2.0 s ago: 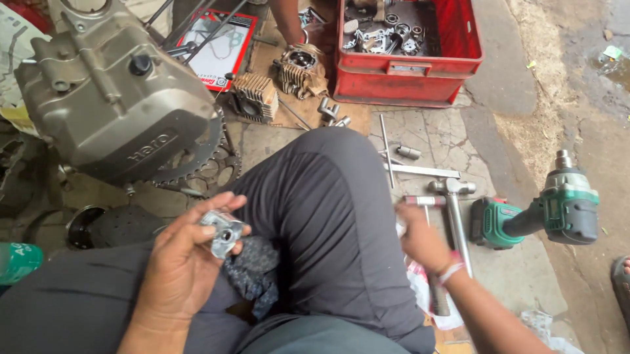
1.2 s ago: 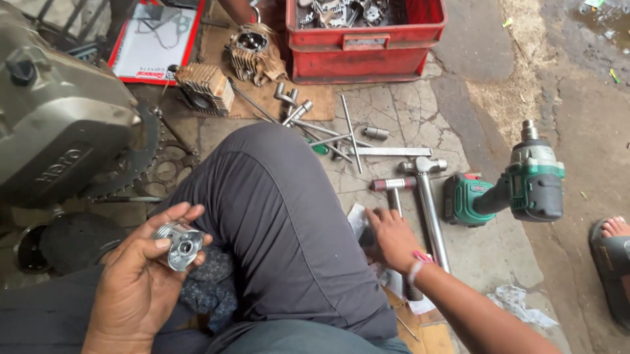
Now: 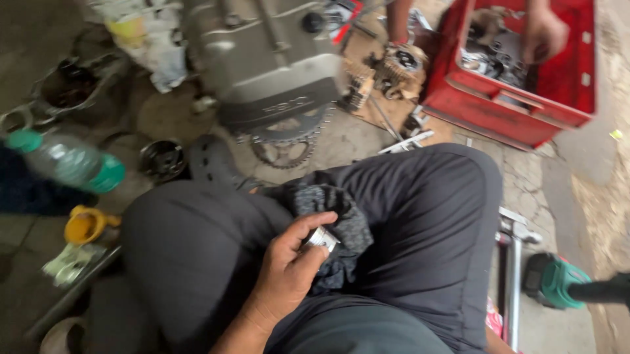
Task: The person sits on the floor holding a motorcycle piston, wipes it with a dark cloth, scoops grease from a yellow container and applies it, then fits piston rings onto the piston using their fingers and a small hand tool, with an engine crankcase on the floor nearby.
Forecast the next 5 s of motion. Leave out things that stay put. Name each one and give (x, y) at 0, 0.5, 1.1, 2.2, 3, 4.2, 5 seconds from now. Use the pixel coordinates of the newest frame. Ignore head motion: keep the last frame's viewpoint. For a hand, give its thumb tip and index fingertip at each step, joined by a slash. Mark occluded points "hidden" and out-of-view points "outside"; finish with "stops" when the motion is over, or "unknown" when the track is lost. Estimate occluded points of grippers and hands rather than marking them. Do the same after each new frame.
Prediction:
silver piston: (321, 241) (193, 234) (192, 239) (196, 212) (199, 207) (197, 206) (197, 202)
green-handled screwdriver: hidden hidden (265, 250) (262, 218) (262, 209) (250, 217) (226, 223)
left hand: (324, 249)/(335, 219) (201, 243)/(185, 206) (200, 244)/(188, 212) (201, 218)/(196, 193) (208, 213)/(201, 180) (207, 213)/(195, 183) (205, 210)/(193, 178)

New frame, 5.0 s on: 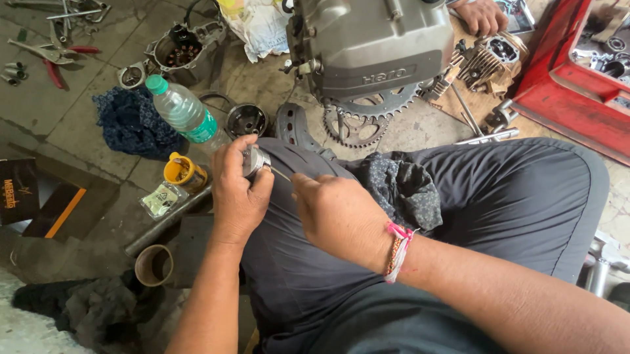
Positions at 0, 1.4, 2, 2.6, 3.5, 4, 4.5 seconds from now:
silver piston: (256, 160) (257, 159) (258, 161) (256, 164) (244, 161) (246, 166) (243, 166)
green-handled screwdriver: (287, 179) (283, 173) (281, 176) (309, 181) (297, 187) (295, 195) (295, 196)
left hand: (263, 169)/(254, 137) (266, 171)/(256, 137) (268, 171)/(256, 137) (271, 177)/(252, 139) (252, 169)/(240, 139) (246, 176)/(244, 140) (239, 176)/(243, 140)
right hand: (300, 200)/(299, 188) (294, 200)/(283, 179) (307, 215)/(293, 174) (316, 188)/(301, 179) (299, 202)/(280, 166) (295, 208)/(271, 173) (294, 211)/(271, 176)

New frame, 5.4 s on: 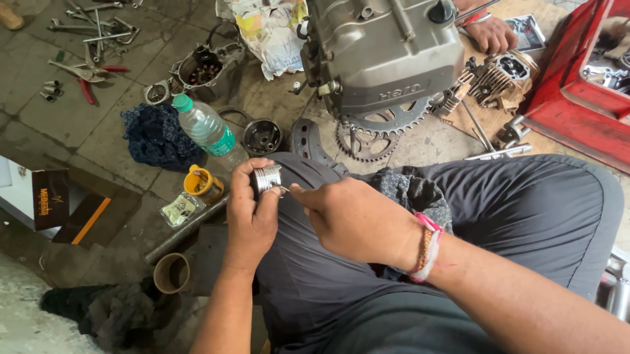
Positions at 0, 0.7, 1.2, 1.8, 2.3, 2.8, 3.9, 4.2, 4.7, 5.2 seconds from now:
silver piston: (267, 179) (266, 175) (267, 171) (263, 173) (261, 172) (260, 169) (276, 166) (280, 164) (328, 169) (328, 164)
green-handled screwdriver: (288, 191) (286, 185) (287, 180) (279, 181) (279, 183) (302, 187) (318, 182) (319, 182) (357, 196) (358, 185)
left hand: (275, 190)/(267, 163) (272, 183)/(266, 159) (276, 181)/(264, 153) (271, 182)/(258, 158) (267, 180)/(255, 157) (274, 178)/(257, 153) (297, 174)/(269, 149) (304, 175)/(272, 141) (354, 183)/(322, 142) (357, 170)/(331, 141)
right hand: (315, 213)/(290, 190) (313, 204)/(292, 179) (319, 194)/(293, 183) (310, 198)/(286, 184) (307, 208)/(283, 180) (311, 201)/(287, 174) (324, 191)/(306, 170) (325, 191)/(306, 171) (364, 201)/(348, 191) (361, 195)/(350, 186)

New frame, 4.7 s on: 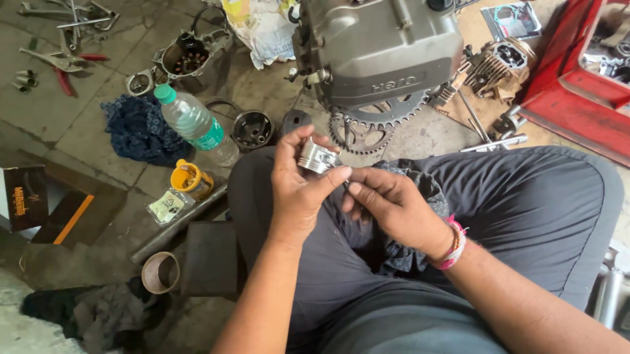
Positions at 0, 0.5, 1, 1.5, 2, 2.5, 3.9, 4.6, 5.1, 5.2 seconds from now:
silver piston: (318, 157) (317, 153) (315, 153) (313, 153) (311, 154) (309, 152) (323, 169) (345, 173) (352, 183) (350, 182)
green-handled screwdriver: (348, 184) (348, 174) (342, 176) (340, 175) (337, 175) (344, 172) (358, 183) (360, 183) (367, 190) (365, 193)
left hand: (344, 170)/(311, 130) (347, 157)/(320, 128) (344, 155)/(318, 128) (341, 154)/(318, 126) (338, 153)/(314, 126) (330, 149)/(312, 124) (296, 121)/(338, 147) (332, 129)/(357, 158) (334, 132)/(358, 165) (333, 131)/(357, 165)
right hand: (354, 189)/(339, 180) (351, 183)/(340, 175) (347, 182)/(336, 170) (344, 182)/(334, 172) (340, 180)/(330, 169) (349, 180)/(335, 174) (366, 188)/(368, 180) (364, 188)/(367, 181) (371, 198)/(372, 188) (370, 199)/(370, 190)

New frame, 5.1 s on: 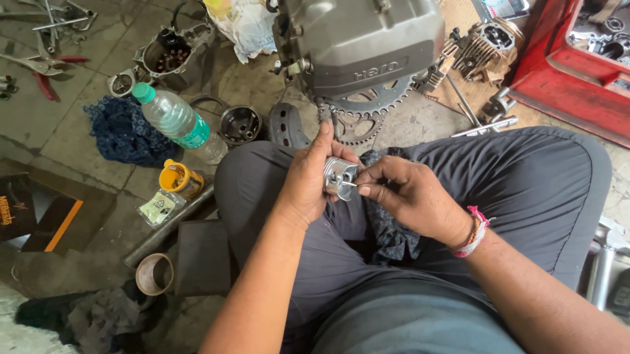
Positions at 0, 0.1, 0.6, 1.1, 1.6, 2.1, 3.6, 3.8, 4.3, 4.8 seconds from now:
silver piston: (340, 178) (338, 178) (334, 170) (342, 86) outside outside outside stops
green-handled screwdriver: (355, 185) (354, 187) (358, 182) (419, 177) (420, 182) (425, 175) (394, 184) (413, 174) stops
yellow plastic container: (180, 180) (180, 180) (180, 180) (180, 180) (180, 180) (180, 180) (269, 189) (294, 188) (308, 188) (307, 189)
round gold foil packet: hidden hidden hidden hidden hidden hidden (264, 190) (286, 188) (294, 197) (301, 206)
left hand: (320, 127)/(347, 159) (319, 125)/(346, 159) (313, 121)/(341, 154) (347, 94)/(347, 70) outside outside (283, 202)/(241, 152) (309, 206)/(275, 154) (315, 212)/(293, 163) (317, 216)/(296, 159)
right hand: (361, 192)/(362, 183) (360, 194)/(360, 184) (365, 190)/(362, 185) (409, 182)/(404, 185) (404, 191)/(399, 192) (415, 184)/(407, 183) (378, 186)/(378, 170) (338, 209)/(328, 187) (326, 242)/(301, 216) (320, 228)/(311, 220)

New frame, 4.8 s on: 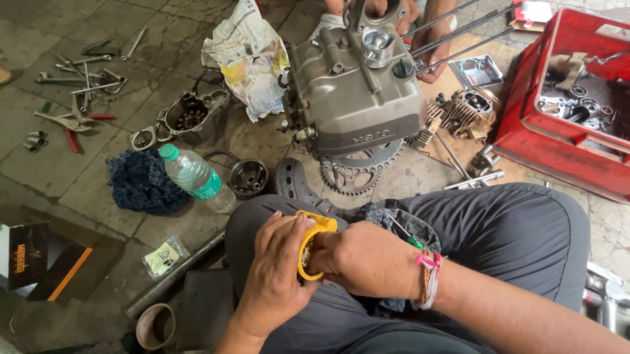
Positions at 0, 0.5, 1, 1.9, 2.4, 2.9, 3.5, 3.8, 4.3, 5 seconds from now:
yellow plastic container: (313, 244) (311, 246) (314, 241) (267, 238) (151, 249) (145, 239) (299, 255) (313, 255) (316, 252) (128, 246)
round gold foil packet: (306, 258) (309, 256) (344, 238) (402, 208) (381, 230) (393, 216) (360, 243) stops
left hand: (321, 268)/(303, 217) (320, 264)/(302, 217) (321, 263)/(297, 207) (281, 251)/(244, 207) (172, 250)/(140, 242) (170, 236)/(126, 235) (316, 272)/(289, 222) (328, 273)/(306, 223) (337, 273)/(312, 224) (156, 255)/(117, 241)
right hand: (324, 281)/(316, 272) (330, 281)/(314, 269) (327, 281)/(306, 248) (419, 208)/(409, 217) (397, 235)/(391, 235) (403, 235)/(399, 232) (376, 264)/(375, 244) (323, 250)/(321, 235) (326, 256)/(332, 255) (416, 248)/(407, 247)

